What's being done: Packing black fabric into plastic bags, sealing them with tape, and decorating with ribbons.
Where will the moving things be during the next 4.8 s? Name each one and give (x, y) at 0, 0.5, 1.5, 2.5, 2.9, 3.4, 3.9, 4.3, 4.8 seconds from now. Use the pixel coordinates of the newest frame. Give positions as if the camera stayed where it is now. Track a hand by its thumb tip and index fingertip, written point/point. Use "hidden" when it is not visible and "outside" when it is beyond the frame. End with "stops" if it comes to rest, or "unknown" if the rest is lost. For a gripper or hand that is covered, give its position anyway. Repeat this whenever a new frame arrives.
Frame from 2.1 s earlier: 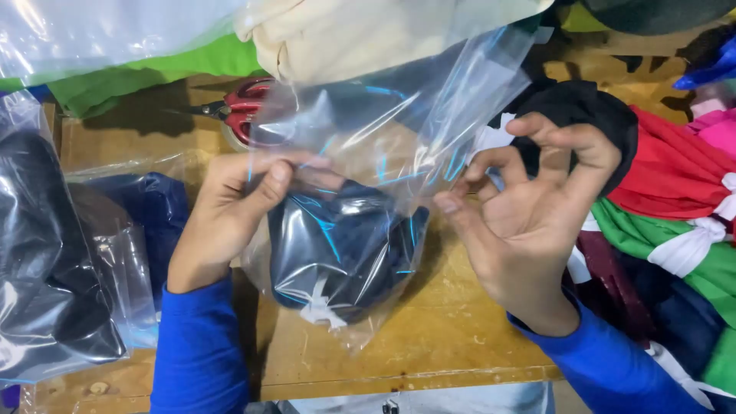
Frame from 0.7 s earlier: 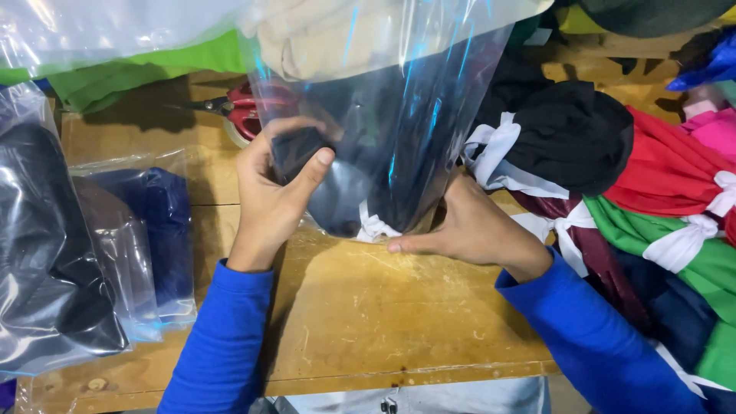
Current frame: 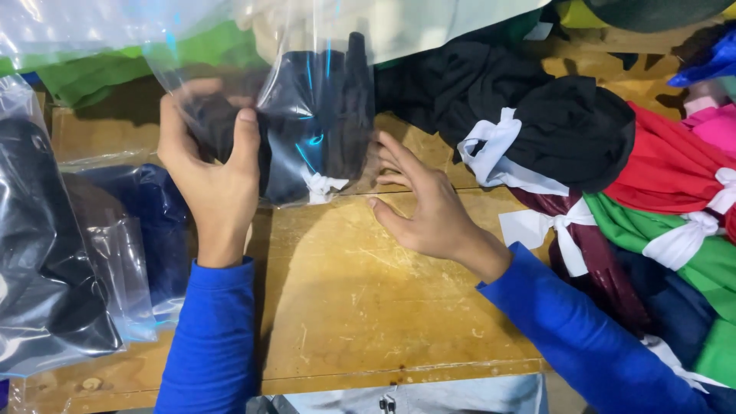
clear plastic bag with black fabric: (293, 127) (294, 123) (294, 123) (296, 133) (297, 137) (292, 160) (315, 212) (297, 222) (316, 250)
black fabric bundle: (546, 127) (546, 127) (530, 118) (513, 131) stops
white fabric ribbon: (492, 149) (492, 149) (483, 148) (465, 174) stops
left hand: (245, 111)/(219, 88) (299, 177)/(300, 168) (413, 218)/(436, 217) (240, 111)/(191, 84) (226, 114)/(224, 110) (221, 164)/(210, 153) (237, 175)/(229, 188) (237, 218)/(216, 243) (202, 240)/(219, 207)
right hand: (370, 201)/(381, 131) (388, 187)/(387, 141) (470, 165)/(501, 101) (361, 226)/(370, 153) (363, 215)/(386, 141) (371, 206)/(395, 203) (390, 208)/(388, 187) (374, 211)/(383, 215) (368, 211)/(378, 200)

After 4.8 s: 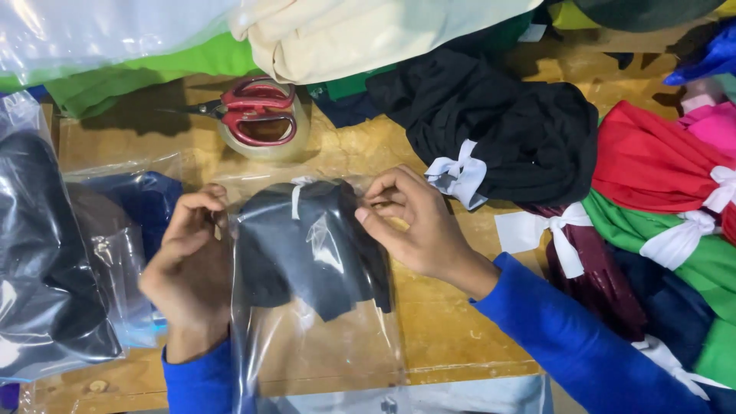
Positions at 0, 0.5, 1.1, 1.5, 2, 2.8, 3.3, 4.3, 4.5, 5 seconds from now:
clear plastic bag with black fabric: (308, 253) (301, 251) (300, 235) (305, 234) (308, 239) (309, 245) (295, 283) (276, 174) stops
red-handled scissors: (244, 112) (244, 112) (244, 112) (244, 112) (233, 107) (234, 100) (213, 171) (226, 173) (238, 166) (248, 266)
roll of clear tape: (265, 132) (265, 132) (265, 132) (265, 132) (248, 123) (250, 117) (241, 179) (266, 181) (287, 186) (287, 186)
left hand: (197, 244)/(214, 212) (255, 222)/(219, 172) (255, 204)/(229, 154) (256, 205)/(232, 153) (252, 202)/(225, 162) (254, 199)/(257, 177) (255, 196)/(234, 158) (255, 211)/(193, 172) (310, 231)/(284, 174) (354, 288)/(371, 209)
right hand: (360, 214)/(370, 203) (343, 267)/(346, 183) (338, 242)/(344, 181) (341, 211)/(350, 163) (229, 163)/(230, 100) (236, 152)/(220, 90) (245, 239)/(204, 152) (305, 214)/(241, 164) (282, 251)/(271, 224) (432, 153)/(464, 103)

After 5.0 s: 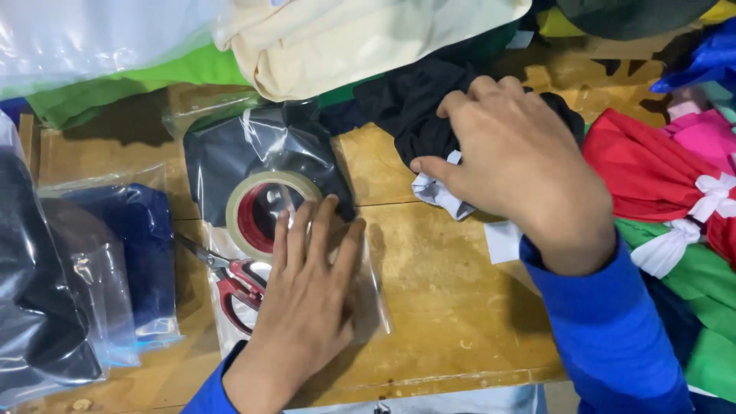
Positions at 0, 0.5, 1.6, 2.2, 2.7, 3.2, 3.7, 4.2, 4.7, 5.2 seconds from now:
red-handled scissors: (233, 282) (242, 280) (266, 309) (265, 303) (289, 250) (272, 264) (265, 267) (252, 228) stops
roll of clear tape: (271, 214) (275, 218) (285, 249) (269, 280) (205, 279) stops
black fabric bundle: (449, 109) (449, 109) (449, 109) (449, 109) (449, 109) (449, 109) (463, 123) (477, 156) (422, 201) (425, 183)
white fabric ribbon: (442, 190) (442, 190) (442, 190) (442, 190) (442, 190) (442, 190) (454, 155) (521, 166) (441, 202) (412, 166)
left hand: (343, 301)/(358, 221) (257, 292)/(212, 251) (243, 315)/(229, 258) (235, 305)/(210, 263) (311, 252)/(260, 230) (284, 296)/(285, 234) (271, 289)/(261, 227) (382, 218)/(366, 118) (403, 235)/(402, 179) (352, 181)/(359, 143)
right hand: (419, 164)/(452, 113) (309, 262)/(270, 171) (314, 294)/(272, 208) (344, 278)/(252, 234) (384, 182)/(368, 129) (453, 179)/(465, 98) (451, 169)/(462, 98) (548, 171)/(474, 14) (460, 258)/(411, 155) (487, 176)/(438, 113)

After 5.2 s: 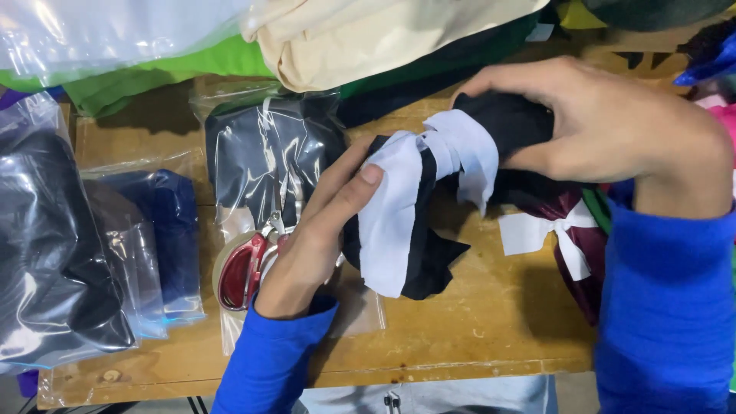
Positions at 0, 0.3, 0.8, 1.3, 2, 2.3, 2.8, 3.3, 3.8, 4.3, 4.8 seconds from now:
black fabric bundle: (443, 173) (461, 171) (437, 175) (421, 170) (428, 194) (433, 207) (435, 216) (435, 222) (431, 220) (422, 221) (423, 222)
white fabric ribbon: (431, 155) (465, 182) (456, 173) (427, 160) (443, 191) (441, 213) (438, 205) (434, 220) (412, 219) (401, 232) (405, 235)
left hand: (373, 168)/(378, 134) (438, 224)/(416, 220) (443, 202)/(437, 170) (425, 187)/(434, 150) (441, 175)/(400, 111) (427, 214)/(431, 181) (427, 216)/(424, 179) (408, 186)/(404, 194) (320, 105)/(347, 92) (354, 127)/(339, 69) (385, 162)/(413, 147)
right hand: (504, 168)/(457, 105) (458, 78)/(453, 91) (517, 149)/(451, 68) (412, 207)/(445, 174) (419, 212)/(419, 160) (420, 243)/(425, 204) (446, 221)/(453, 240) (460, 294)/(473, 304) (426, 220)/(414, 213) (411, 246)/(402, 233) (414, 243)/(413, 236)

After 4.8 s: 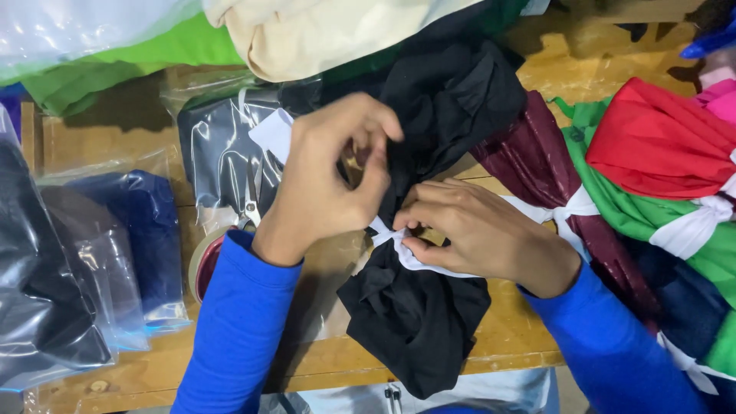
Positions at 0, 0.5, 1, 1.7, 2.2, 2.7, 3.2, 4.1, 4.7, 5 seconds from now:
white fabric ribbon: (393, 236) (408, 223) (409, 208) (405, 212) (404, 204) (405, 206) (404, 200) (396, 171) (365, 184) (367, 181)
left hand: (367, 158)/(397, 141) (398, 221)/(400, 219) (397, 210)/(397, 200) (389, 202)/(390, 208) (385, 205)/(384, 209) (384, 207)/(380, 212) (381, 202)/(369, 205) (370, 169)/(392, 142) (325, 106)/(357, 123) (306, 87)/(281, 34)
right hand: (405, 240)/(404, 233) (419, 219)/(421, 210) (419, 203)/(421, 202) (420, 207)/(416, 208) (423, 212)/(416, 202) (430, 210)/(427, 211) (438, 203)/(435, 212) (411, 205)/(411, 196) (449, 184)/(418, 174) (451, 159)/(454, 175)

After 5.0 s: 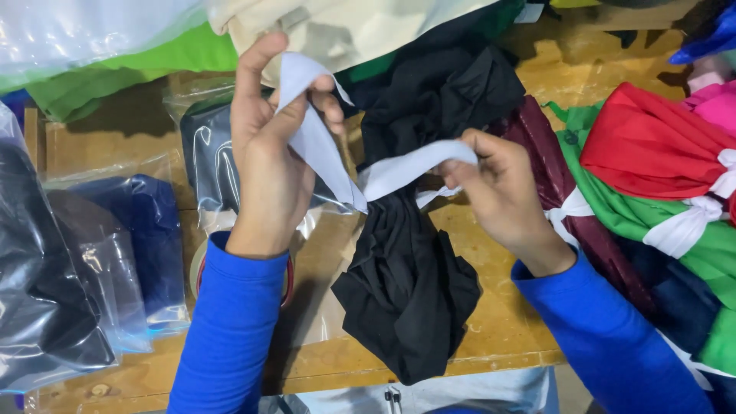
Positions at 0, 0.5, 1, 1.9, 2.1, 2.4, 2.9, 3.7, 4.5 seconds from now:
white fabric ribbon: (366, 184) (352, 154) (420, 212) (411, 176) (419, 171) (408, 158) (412, 161) (412, 152) (383, 176)
left hand: (307, 93)/(282, 43) (332, 111)/(407, 118) (420, 215)/(432, 104) (407, 167)/(381, 174) (412, 189)/(390, 187) (396, 171)/(379, 170) (387, 154)/(371, 158) (337, 102)/(312, 118) (263, 102)/(259, 93)
right hand: (447, 163)/(451, 178) (460, 153)/(426, 145) (438, 201)/(425, 201) (443, 163)/(457, 203) (445, 158)/(429, 140) (422, 167)/(430, 196) (402, 195)/(414, 204) (488, 128)/(453, 122) (510, 153)/(535, 177)

